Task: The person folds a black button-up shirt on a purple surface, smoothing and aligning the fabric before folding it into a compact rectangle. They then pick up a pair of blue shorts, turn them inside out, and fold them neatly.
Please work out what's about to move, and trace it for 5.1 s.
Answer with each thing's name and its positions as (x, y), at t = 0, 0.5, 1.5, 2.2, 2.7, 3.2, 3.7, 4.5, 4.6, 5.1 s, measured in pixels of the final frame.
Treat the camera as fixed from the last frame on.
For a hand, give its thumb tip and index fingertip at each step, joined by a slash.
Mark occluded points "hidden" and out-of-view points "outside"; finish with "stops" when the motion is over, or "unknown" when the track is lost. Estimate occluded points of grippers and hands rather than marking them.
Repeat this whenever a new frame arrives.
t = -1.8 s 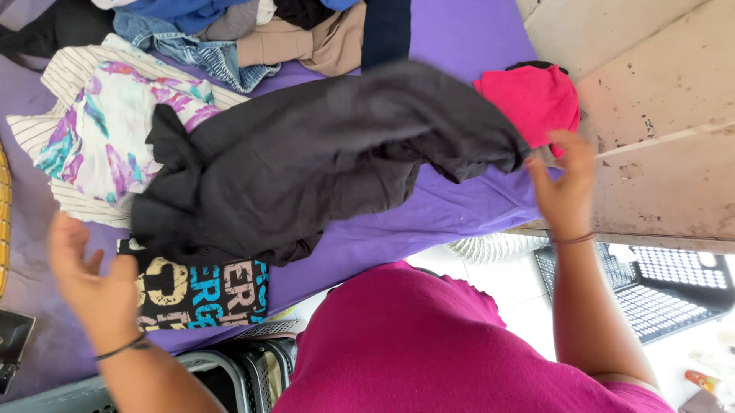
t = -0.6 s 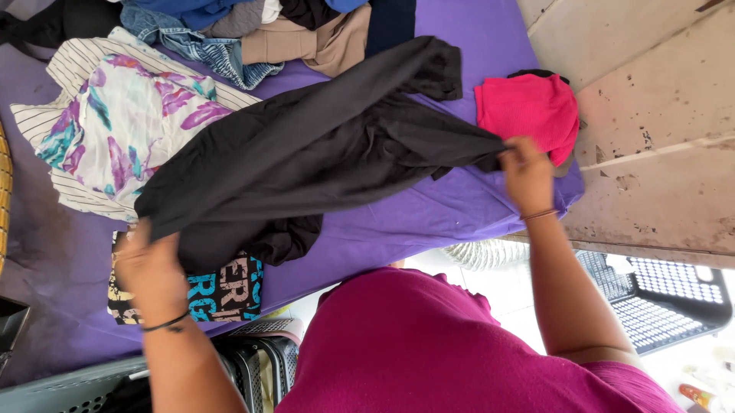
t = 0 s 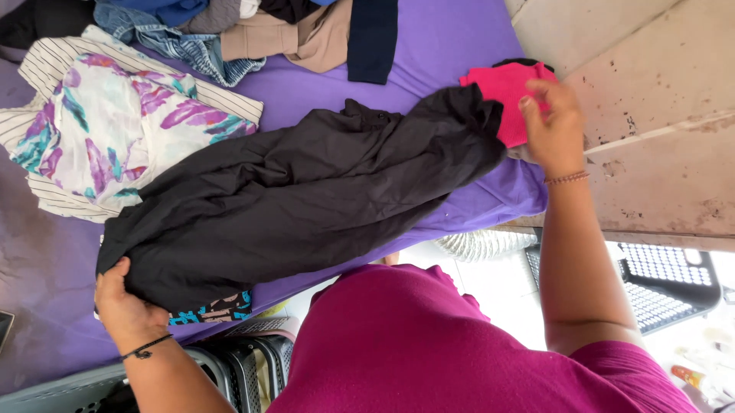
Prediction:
black button-up shirt: (304, 201) (299, 199) (339, 197) (313, 208) (271, 41) (314, 83) (320, 146) (326, 152) (325, 155) (321, 155)
left hand: (126, 263)/(117, 247) (111, 274)/(103, 258) (11, 322)/(12, 296) (177, 227)/(163, 245) unknown
right hand: (527, 100)/(529, 85) (481, 162)/(494, 168) (700, 121)/(704, 83) (424, 150)/(433, 154) outside (667, 68)/(659, 54) (594, 182)/(589, 184) (579, 216)/(575, 218) (576, 213)/(571, 212) (566, 206)/(564, 202)

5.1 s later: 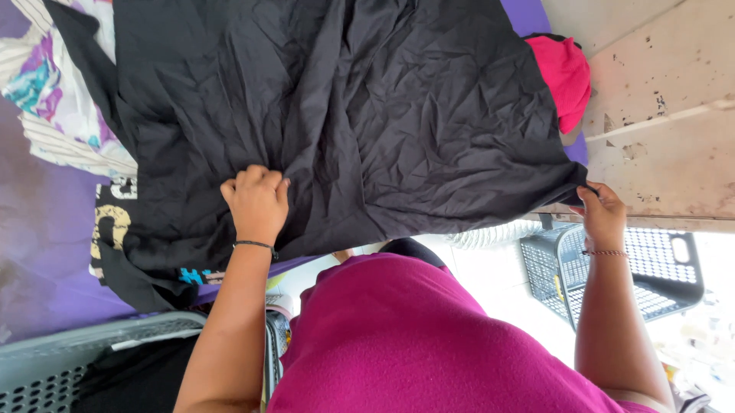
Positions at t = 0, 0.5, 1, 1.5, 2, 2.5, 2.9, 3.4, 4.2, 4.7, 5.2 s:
black button-up shirt: (333, 126) (327, 142) (318, 137) (327, 131) (327, 131) (319, 122) (329, 135) (320, 133) (320, 133) (320, 133) (334, 139)
left hand: (286, 185)/(278, 177) (291, 354)/(292, 359) (291, 332)/(296, 324) (211, 176)/(126, 159) (95, 121)/(19, 85) outside outside (269, 105)/(249, 80) (293, 235)/(270, 211) (283, 288)/(235, 303) (327, 281)/(313, 275)
right hand: (582, 189)/(579, 185) (560, 214)/(551, 206) (536, 236)/(538, 238) (508, 83)/(525, 53) outside outside outside (387, 62)/(401, 19) (427, 207)/(423, 166) (519, 220)/(538, 197) (498, 231)/(513, 216)

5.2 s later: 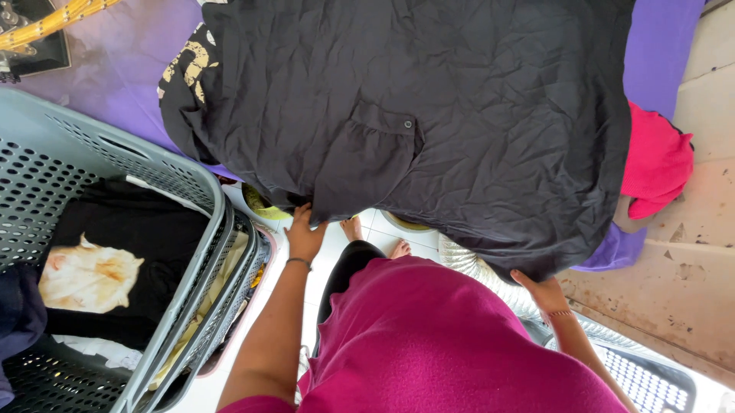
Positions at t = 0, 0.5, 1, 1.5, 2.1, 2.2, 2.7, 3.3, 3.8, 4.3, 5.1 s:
black button-up shirt: (408, 109) (399, 104) (403, 75) (407, 77) (407, 73) (409, 71) (395, 78) stops
left hand: (327, 221)/(319, 210) (242, 170)/(256, 164) (302, 128)/(253, 75) (231, 119)/(230, 119) (238, 111)/(236, 104) (251, 119)/(243, 101) (243, 121)/(250, 109) (284, 125)/(298, 113) (338, 128)/(338, 86) (390, 108)/(395, 67) (398, 27)/outside
right hand: (504, 271)/(526, 270) (613, 253)/(634, 235) (576, 129)/(603, 112) (360, 85)/(364, 79) (445, 117)/(443, 109) (450, 138)/(450, 125) (499, 71)/(504, 57) (514, 147)/(510, 127) (469, 149)/(497, 115) (390, 121)/(402, 78) (454, 68)/(455, 29)

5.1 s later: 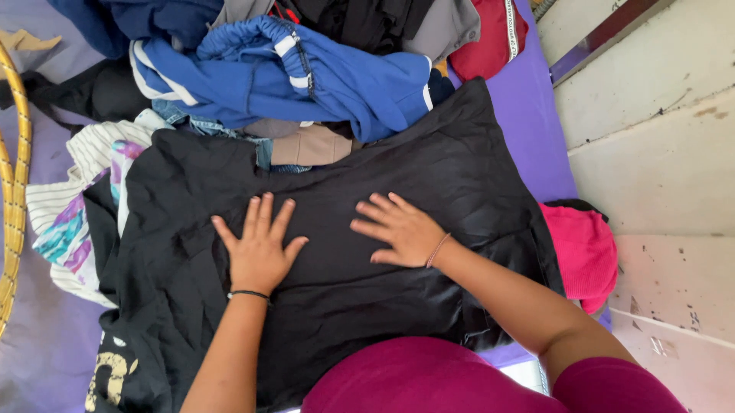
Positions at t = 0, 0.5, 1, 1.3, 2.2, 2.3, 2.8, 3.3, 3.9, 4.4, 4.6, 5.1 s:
black button-up shirt: (333, 258) (332, 253) (329, 253) (330, 256) (346, 308) (344, 305) (348, 298) stops
left hand: (304, 241)/(291, 203) (171, 168)/(126, 163) (166, 184)/(146, 197) (125, 208)/(117, 194) (294, 317)/(296, 295) (333, 304)/(327, 273) (344, 297)/(325, 262) stops
right hand: (373, 257)/(356, 220) (498, 113)/(503, 88) (476, 134)/(462, 116) (498, 141)/(488, 131) (534, 209)/(543, 214) (519, 196)/(536, 204) (521, 202)/(533, 207) (516, 194)/(521, 194) (506, 180)/(509, 170) (492, 186)/(497, 157) (505, 189)/(508, 148) (523, 176)/(532, 164)

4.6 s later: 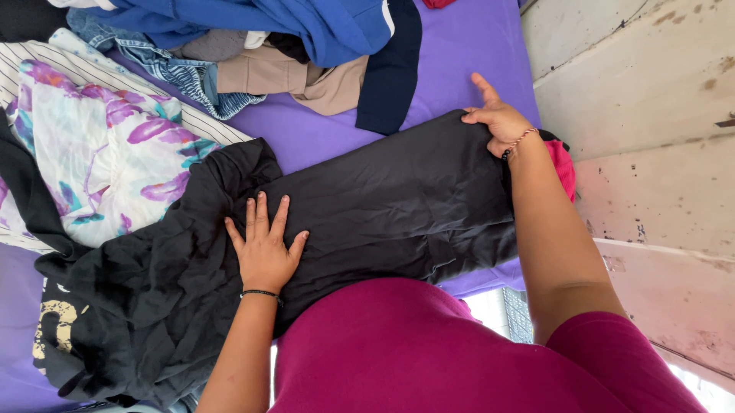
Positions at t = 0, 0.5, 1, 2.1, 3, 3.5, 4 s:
black button-up shirt: (308, 233) (305, 231) (305, 231) (310, 235) (310, 235) (260, 275) (279, 266)
left hand: (306, 232)/(286, 197) (305, 232)/(285, 197) (306, 232)/(286, 197) (306, 233)/(285, 198) (185, 278)/(139, 255) (180, 277)/(122, 248) (198, 306)/(140, 250)
right hand: (467, 118)/(471, 75) (484, 102)/(493, 87) (448, 124)/(452, 111) (497, 94)/(514, 68) (328, 159)/(323, 126) (297, 132)/(266, 119) (373, 247)/(380, 212)

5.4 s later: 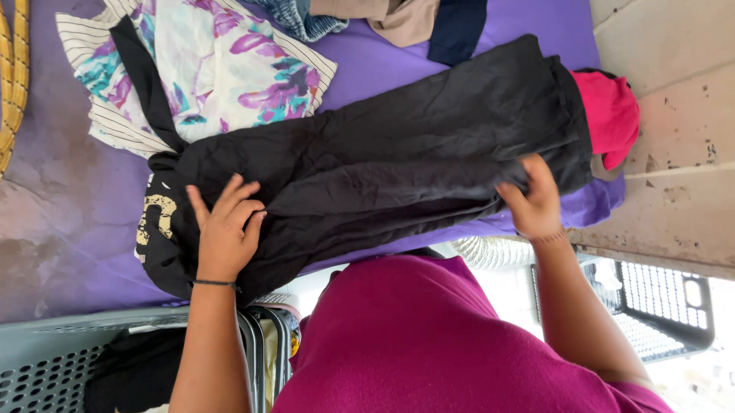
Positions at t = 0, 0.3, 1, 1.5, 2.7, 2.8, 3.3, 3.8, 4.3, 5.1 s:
black button-up shirt: (362, 178) (362, 176) (370, 169) (370, 169) (370, 169) (370, 169) (370, 169) (370, 169) (373, 171) (383, 170)
left hand: (266, 212)/(265, 211) (247, 194)/(247, 185) (370, 174)/(361, 134) (346, 169)/(324, 127) (397, 164)/(388, 119) (387, 163)/(374, 123) (284, 174)/(261, 136) (187, 194)/(131, 187) (148, 230)/(143, 229) (191, 231)/(190, 228)
right hand: (500, 186)/(514, 177) (548, 162)/(560, 153) (367, 164)/(368, 123) (478, 99)/(499, 66) (416, 149)/(422, 107) (384, 149)/(386, 109) (476, 105)/(494, 69) (385, 164)/(388, 114) (355, 207)/(347, 170) (358, 209)/(350, 169)

